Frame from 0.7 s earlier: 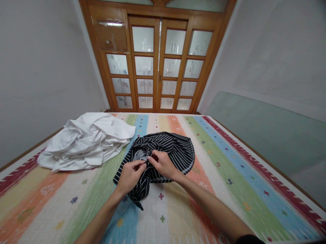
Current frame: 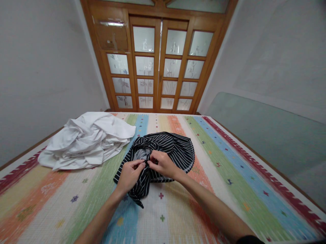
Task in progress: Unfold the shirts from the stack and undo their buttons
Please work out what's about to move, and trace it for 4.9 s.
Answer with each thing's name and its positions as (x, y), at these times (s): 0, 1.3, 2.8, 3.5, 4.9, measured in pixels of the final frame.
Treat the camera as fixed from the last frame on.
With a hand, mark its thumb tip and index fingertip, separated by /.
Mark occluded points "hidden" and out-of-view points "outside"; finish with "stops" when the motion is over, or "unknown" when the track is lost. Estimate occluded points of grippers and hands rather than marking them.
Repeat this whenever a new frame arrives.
black striped shirt: (155, 159) (157, 163) (155, 164) (155, 169) (155, 171)
left hand: (146, 163)/(148, 162) (132, 164)/(137, 166) (137, 159)/(139, 158) (139, 161)/(142, 164) (151, 164)/(153, 166)
right hand: (149, 161)/(152, 164) (149, 159)/(149, 162) (174, 136)/(174, 140) (153, 159)/(154, 162) (157, 162)/(159, 165)

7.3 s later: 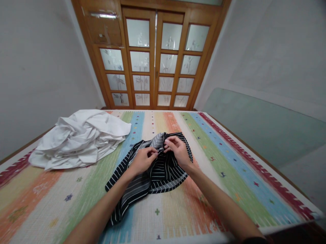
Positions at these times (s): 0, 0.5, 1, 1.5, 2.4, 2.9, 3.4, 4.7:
left hand: (158, 154)/(159, 155) (159, 154)/(160, 155) (160, 156)/(162, 156) (159, 154)/(161, 154) (160, 153)/(160, 154) (160, 154)/(160, 158) (160, 152)/(161, 157) (162, 163)/(161, 160)
right hand: (165, 142)/(166, 143) (160, 151)/(162, 156) (161, 151)/(163, 157) (161, 153)/(163, 157) (159, 156)/(160, 158) (161, 157)/(164, 162) (159, 156)/(162, 160) (165, 148)/(169, 152)

